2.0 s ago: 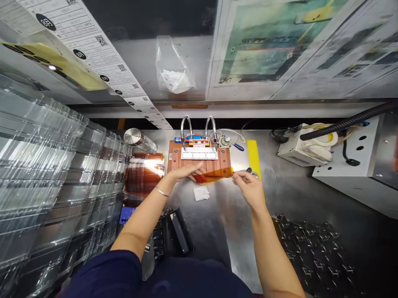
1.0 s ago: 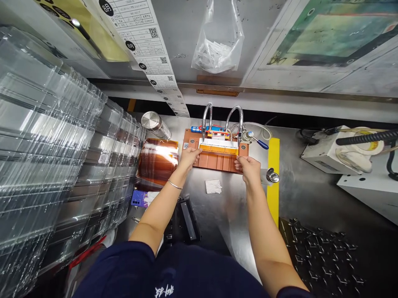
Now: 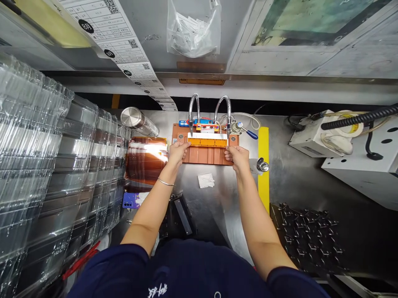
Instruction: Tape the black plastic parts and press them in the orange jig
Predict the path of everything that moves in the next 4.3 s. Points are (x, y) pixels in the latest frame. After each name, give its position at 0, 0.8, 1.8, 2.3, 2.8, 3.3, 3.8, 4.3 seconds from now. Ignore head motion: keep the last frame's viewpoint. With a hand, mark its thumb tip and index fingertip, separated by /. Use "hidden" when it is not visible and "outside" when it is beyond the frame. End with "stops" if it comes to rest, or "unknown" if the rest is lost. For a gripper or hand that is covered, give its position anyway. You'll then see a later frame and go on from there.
black plastic part: (183, 215) (183, 215) (210, 155) (208, 144) (206, 153) (200, 193) hidden outside
left hand: (190, 142)/(184, 147) (190, 160)/(185, 162) (202, 162)/(205, 159) (201, 152)/(204, 147) (195, 162)/(186, 152) (166, 244)/(174, 256) unknown
right hand: (226, 147)/(228, 149) (200, 193)/(202, 190) (224, 149)/(221, 147) (256, 134)/(257, 129) (219, 164)/(227, 148) (211, 207)/(210, 194) (162, 264)/(162, 237) (142, 214)/(139, 206)

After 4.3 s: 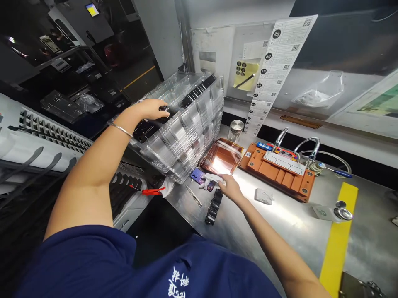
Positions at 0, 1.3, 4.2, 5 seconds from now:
amber tape strip: hidden (223, 167) (284, 200) (296, 211)
black plastic part: (188, 97) (198, 95) hidden hidden
left hand: (174, 113)/(168, 108) (215, 164)/(219, 162) (214, 165)/(211, 168) (339, 180)/(343, 185)
right hand: (219, 181)/(216, 176) (219, 168)/(220, 166) (281, 213)/(275, 212) (302, 211)/(294, 214)

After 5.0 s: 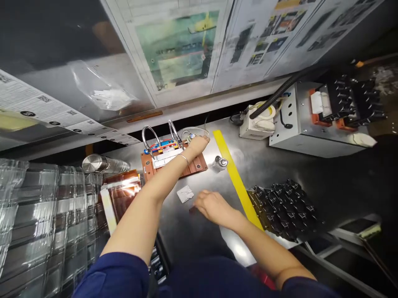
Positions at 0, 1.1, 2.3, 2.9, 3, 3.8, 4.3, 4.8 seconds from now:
amber tape strip: (193, 209) (168, 162) (169, 160) (168, 162) (168, 162) (168, 162) hidden hidden
black plastic part: (159, 263) (159, 263) (159, 263) (159, 263) (159, 263) (173, 174) (171, 164) (172, 162)
left hand: (202, 142)/(207, 142) (154, 168)/(154, 171) (155, 166)/(151, 172) (141, 199)/(140, 207) (140, 225)/(138, 238) (168, 177)/(170, 181) (167, 173)/(170, 169) (167, 172)/(169, 167)
right hand: (196, 205)/(196, 211) (184, 161)/(186, 161) (184, 158)/(188, 159) (183, 167)/(187, 168) (172, 195)/(177, 195) (182, 186)/(182, 175) (179, 167)/(178, 162) (203, 135)/(204, 134)

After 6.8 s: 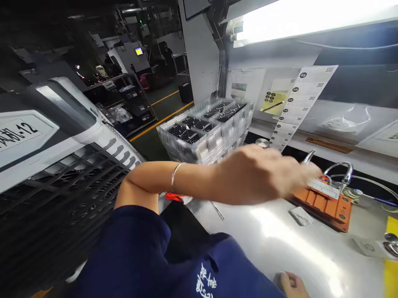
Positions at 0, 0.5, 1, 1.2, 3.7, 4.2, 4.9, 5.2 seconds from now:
slim metal craft knife: (218, 211) (218, 211) (218, 211) (218, 211) (218, 211) (218, 211) (211, 202) (218, 217)

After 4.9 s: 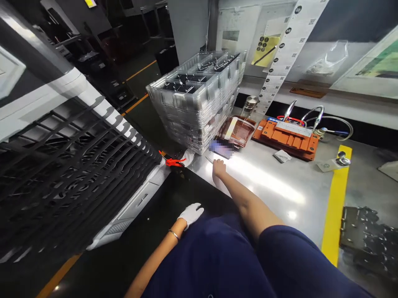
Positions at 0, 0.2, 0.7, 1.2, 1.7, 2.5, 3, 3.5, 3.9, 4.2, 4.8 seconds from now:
black plastic part: (351, 229) (351, 229) (351, 229) (360, 228) (279, 199) (242, 221) (245, 223) (242, 219) (243, 218) (244, 219) (247, 221)
slim metal craft knife: (210, 161) (218, 171) (275, 195) (368, 229) (310, 215) (296, 220) (297, 218) stops
left hand: (203, 210)/(200, 205) (200, 212)/(198, 208) (239, 209)/(234, 202) (254, 210)/(247, 204) (274, 201)/(265, 192) (251, 213)/(252, 200) (254, 216)/(255, 202) (253, 213)/(254, 202) (253, 214)/(254, 201) (253, 214)/(254, 201) (253, 217)/(257, 206)
right hand: (213, 167)/(211, 165) (221, 178)/(219, 176) (279, 204)/(272, 207) (371, 237)/(381, 241) (298, 211)/(294, 217) (272, 202)/(277, 213) (274, 205)/(279, 213) (273, 205)/(278, 213) (276, 204)/(280, 212) stops

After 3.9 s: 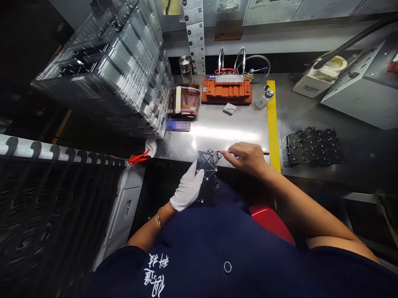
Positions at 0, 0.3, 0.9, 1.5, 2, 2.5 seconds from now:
slim metal craft knife: (244, 153) (244, 153) (243, 154) (240, 164) (240, 166) (236, 170)
right hand: (221, 152)/(229, 156) (221, 152)/(229, 156) (222, 151)/(230, 157) (219, 167)/(231, 170) (218, 167)/(230, 170) (218, 169)/(231, 178)

